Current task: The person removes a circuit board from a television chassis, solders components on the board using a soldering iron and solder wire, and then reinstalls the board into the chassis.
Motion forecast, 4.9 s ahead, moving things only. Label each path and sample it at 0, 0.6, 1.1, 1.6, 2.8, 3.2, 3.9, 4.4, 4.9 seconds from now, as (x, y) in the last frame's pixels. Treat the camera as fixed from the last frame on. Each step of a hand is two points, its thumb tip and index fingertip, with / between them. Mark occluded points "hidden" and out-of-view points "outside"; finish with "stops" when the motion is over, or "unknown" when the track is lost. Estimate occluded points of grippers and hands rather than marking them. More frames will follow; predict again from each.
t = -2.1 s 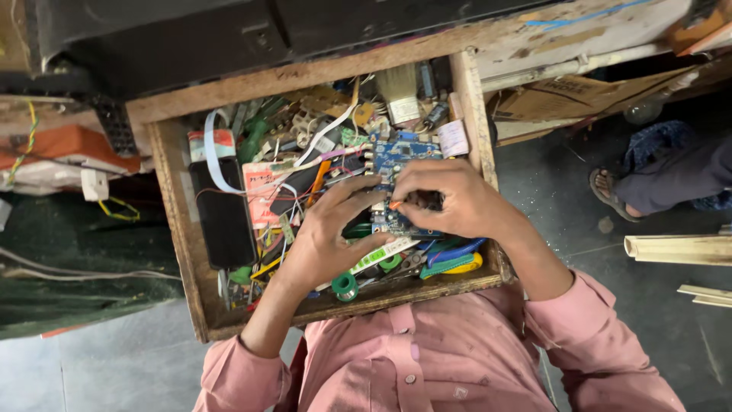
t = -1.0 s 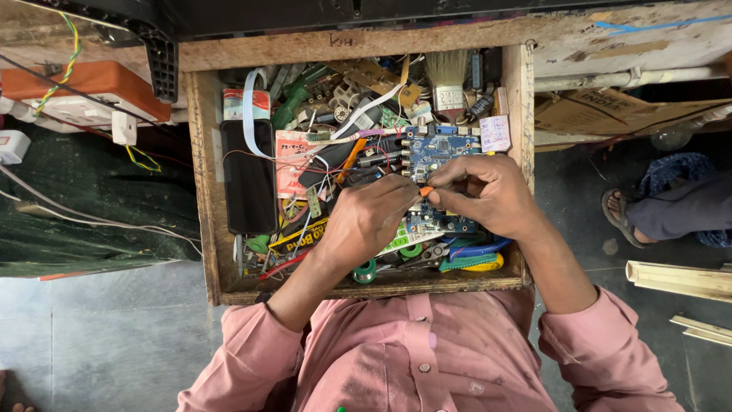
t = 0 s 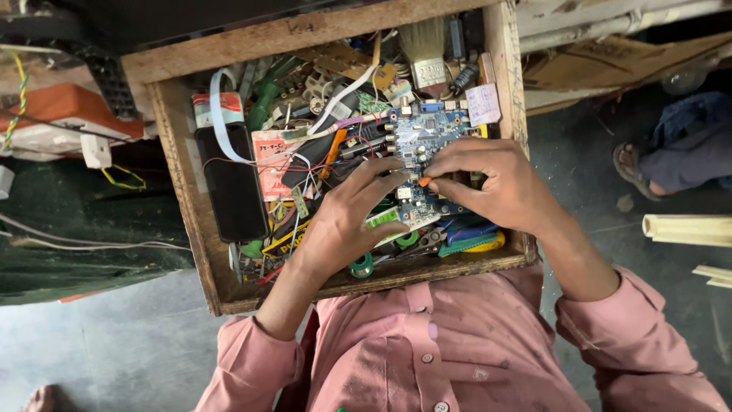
small orange component: (424, 182) (483, 157) (453, 170) (456, 184) (451, 188) (454, 187) (508, 182) (520, 180) (534, 180)
left hand: (407, 231)/(402, 175) (434, 217)/(433, 174) (439, 215)/(437, 173) (444, 217)/(440, 175) (440, 221)/(433, 179) (440, 219)/(435, 178) (490, 217)/(486, 170) (499, 213)/(495, 168) (508, 212)/(510, 169)
right hand: (436, 185)/(431, 172) (481, 167)/(477, 154) (459, 177)/(455, 162) (466, 187)/(463, 179) (463, 191)/(458, 183) (461, 193)/(462, 184) (516, 189)/(518, 179) (525, 187)/(528, 175) (537, 190)/(543, 179)

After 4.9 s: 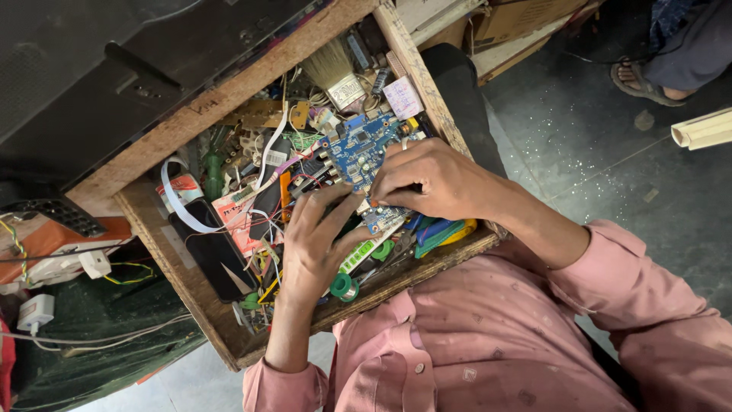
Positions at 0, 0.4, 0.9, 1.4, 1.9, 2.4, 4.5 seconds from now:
blue circuit board: (374, 167) (390, 169) (399, 167) (399, 169) (354, 157) (334, 106) (256, 94)
small orange component: (374, 203) (390, 203) (403, 194) (377, 189) (337, 167) hidden hidden
left hand: (373, 234)/(357, 197) (389, 234)/(382, 197) (398, 234)/(395, 194) (377, 228)/(369, 184) (324, 199)/(327, 156) (309, 145)/(296, 98) (228, 113)/(207, 71)
right hand: (382, 209)/(380, 200) (397, 207)/(397, 195) (410, 206)/(411, 180) (435, 197)/(407, 169) (393, 170)/(359, 134) (362, 114)/(344, 64) (557, 134)/(571, 105)

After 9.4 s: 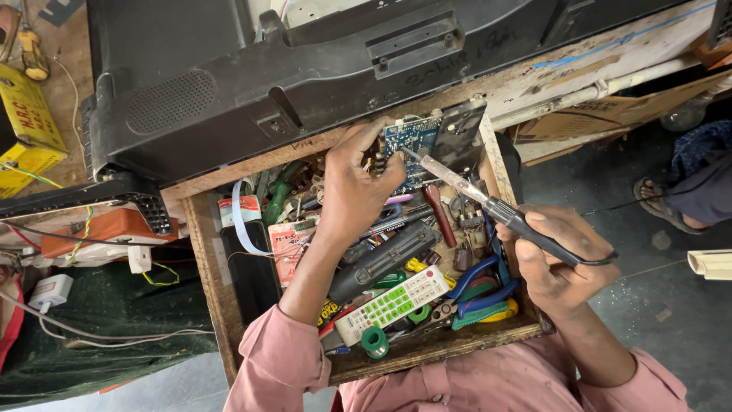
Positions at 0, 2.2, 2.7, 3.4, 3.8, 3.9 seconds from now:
blue circuit board: (429, 148) (461, 264) (438, 297) (491, 335) (480, 288) (482, 285)
small orange component: hidden (436, 295) (410, 344) hidden hidden hidden
soldering iron with black handle: (496, 208) hidden (496, 319) (599, 279) (588, 202) (583, 200)
left hand: (397, 158)/(389, 123) (415, 315)/(425, 295) (394, 355)/(394, 347) (449, 366)/(447, 330) (442, 251)/(463, 248) (441, 250)/(461, 247)

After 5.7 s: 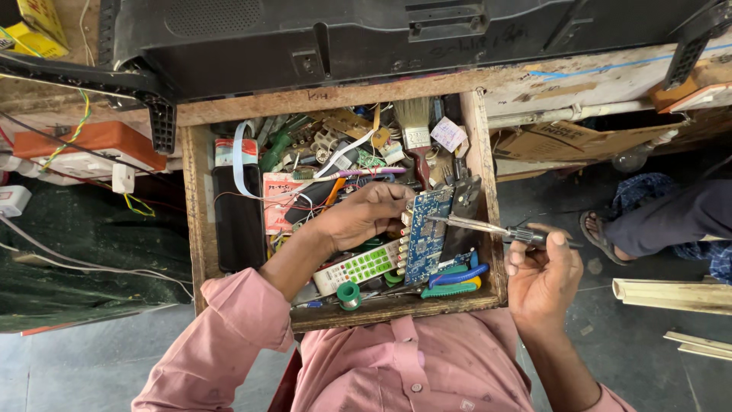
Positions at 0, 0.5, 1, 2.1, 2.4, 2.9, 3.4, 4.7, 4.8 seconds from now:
blue circuit board: (437, 230) (426, 226) (417, 226) (409, 226) (405, 227) (404, 226) (409, 221) (448, 243) (448, 243)
small orange component: hidden hidden hidden hidden hidden hidden hidden (421, 222) (432, 243)
soldering iron with black handle: (511, 233) (505, 229) (502, 230) (497, 236) (494, 232) (494, 232) (496, 233) (584, 204) (560, 205)
left hand: (409, 205)/(421, 209) (405, 203)/(418, 208) (401, 199)/(412, 206) (397, 198)/(411, 202) (396, 204)/(410, 205) (396, 203)/(410, 207) (400, 197)/(414, 202) (416, 211)/(426, 221) (425, 235)/(433, 239)
right hand: (560, 236)/(534, 232) (557, 231)/(526, 235) (550, 232)/(524, 230) (539, 240)/(521, 232) (540, 233)/(515, 233) (539, 236)/(515, 233) (541, 241)/(522, 231) (571, 263)/(595, 234) (525, 273)/(558, 230)

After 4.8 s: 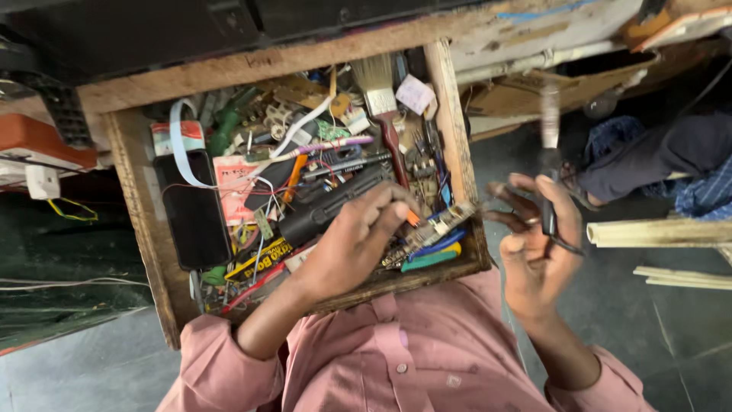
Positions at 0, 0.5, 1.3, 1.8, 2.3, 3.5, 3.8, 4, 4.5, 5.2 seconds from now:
blue circuit board: (432, 232) (453, 268) (455, 239) (386, 255) (409, 274) (437, 278) (457, 258) (484, 250) (593, 266) (610, 267)
small orange component: (412, 217) (436, 274) (462, 273) (424, 286) (435, 300) (448, 307) (478, 303) (497, 300) (540, 294) (547, 293)
soldering iron with black handle: (550, 160) (526, 204) (535, 193) (497, 198) (510, 208) (522, 208) (532, 202) (543, 199) (604, 208) (618, 208)
left hand: (403, 209)/(413, 212) (425, 271)/(435, 265) (440, 279)/(462, 264) (407, 289)/(426, 279) (426, 300)/(438, 293) (431, 312)/(440, 298) (432, 303)/(460, 290) (445, 299)/(475, 285) (513, 301)/(539, 292) (531, 297)/(543, 289)
right hand: (515, 239)/(549, 188) (490, 268)/(526, 237) (492, 258)/(536, 228) (461, 261)/(503, 227) (471, 271)/(514, 238) (476, 279)/(526, 243) (487, 265)/(534, 232) (499, 262)/(546, 227) (551, 270)/(604, 235) (563, 271)/(617, 236)

